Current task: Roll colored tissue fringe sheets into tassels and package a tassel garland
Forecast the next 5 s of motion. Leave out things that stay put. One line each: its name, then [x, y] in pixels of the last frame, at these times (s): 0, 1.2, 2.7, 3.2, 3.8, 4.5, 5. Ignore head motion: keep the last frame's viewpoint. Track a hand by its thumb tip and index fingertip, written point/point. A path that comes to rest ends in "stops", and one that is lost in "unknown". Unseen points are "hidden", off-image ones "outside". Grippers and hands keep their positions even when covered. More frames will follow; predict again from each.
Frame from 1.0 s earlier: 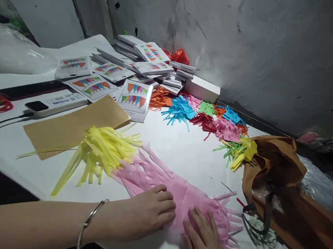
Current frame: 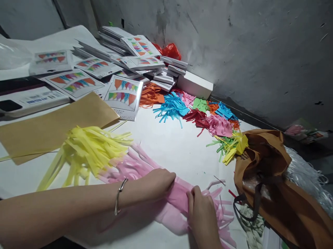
pink tissue fringe sheet: [180, 193] [172, 194] [171, 191] [167, 189] [172, 193] [176, 184] [176, 180]
left hand: [166, 184]/[168, 188] [161, 195]/[158, 197] [161, 187]/[157, 191] [163, 182]/[160, 187] [164, 186]/[162, 192] [169, 185]/[164, 190] [167, 198]/[163, 200]
right hand: [192, 189]/[191, 199] [183, 212]/[176, 204] [186, 197]/[181, 200] [179, 197]/[171, 199] [185, 197]/[179, 200] [181, 197]/[173, 198] [186, 184]/[181, 189]

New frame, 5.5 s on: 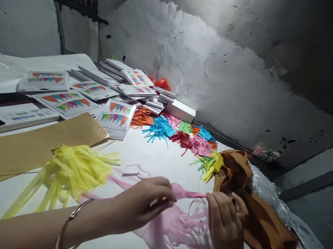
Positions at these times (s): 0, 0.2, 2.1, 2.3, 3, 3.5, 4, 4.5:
pink tissue fringe sheet: [190, 195] [195, 206] hidden hidden hidden [190, 213] [164, 217] [161, 217]
left hand: [171, 201]/[177, 210] [204, 202]/[202, 210] [239, 201]/[237, 196] [237, 201]/[236, 197] [238, 199]/[233, 196] [195, 201]/[192, 203] [173, 196]/[171, 202] [167, 198]/[168, 202]
right hand: [211, 204]/[206, 195] [213, 218]/[206, 205] unknown

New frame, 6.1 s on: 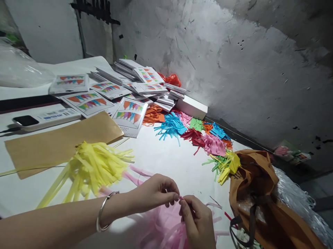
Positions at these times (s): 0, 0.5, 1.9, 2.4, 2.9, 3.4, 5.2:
pink tissue fringe sheet: [174, 218] [179, 212] [175, 217] [176, 217] [174, 215] [167, 163] [86, 150]
pink tissue fringe sheet: [155, 223] [155, 223] [155, 223] [155, 223] [155, 223] [155, 223] [177, 205]
left hand: [180, 198]/[179, 201] [180, 198]/[177, 203] [181, 202]/[176, 207] [183, 200]/[179, 199] [173, 192]/[174, 198] [145, 132]/[141, 134] [165, 222]/[171, 224]
right hand: [183, 202]/[178, 211] [178, 206]/[179, 197] [181, 204]/[177, 210] [183, 202]/[178, 209] [181, 204]/[178, 209] [198, 220]/[197, 202] [200, 231]/[197, 211]

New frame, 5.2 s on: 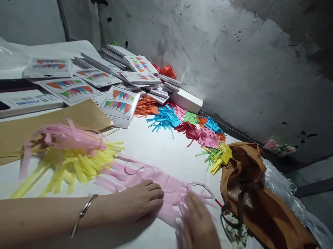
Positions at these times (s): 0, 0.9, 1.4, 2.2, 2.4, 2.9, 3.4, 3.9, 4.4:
pink tissue fringe sheet: [169, 195] [165, 185] [163, 182] [163, 188] [163, 188] [163, 187] [164, 187] [164, 189] [164, 190]
left hand: [155, 209]/[161, 211] [155, 177]/[154, 181] [154, 170]/[155, 172] [155, 179]/[151, 183] [155, 179]/[151, 183] [157, 185]/[155, 188] [157, 184]/[154, 187] [155, 182]/[152, 185] [156, 181]/[157, 183]
right hand: [190, 217]/[188, 198] [179, 182]/[176, 190] [171, 194]/[164, 196] [177, 188]/[172, 194] [177, 186]/[175, 188] [167, 192]/[163, 194] [173, 192]/[167, 195] [175, 194]/[170, 198] [175, 191]/[169, 189]

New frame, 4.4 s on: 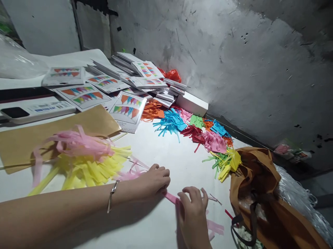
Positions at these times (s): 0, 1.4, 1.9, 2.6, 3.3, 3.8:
right hand: [183, 200]/[177, 198] [187, 199]/[182, 204] [185, 198]/[178, 198] [181, 197]/[175, 202] [185, 195]/[180, 199] [178, 197]/[174, 200]

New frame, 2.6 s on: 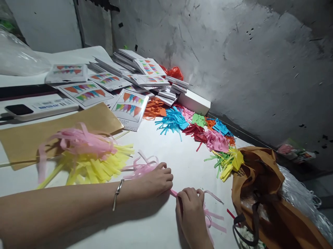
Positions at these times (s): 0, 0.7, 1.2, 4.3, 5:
left hand: [168, 188]/[165, 192] [168, 186]/[166, 189] [171, 188]/[168, 193] [262, 196]/[258, 192] [203, 202]/[197, 193]

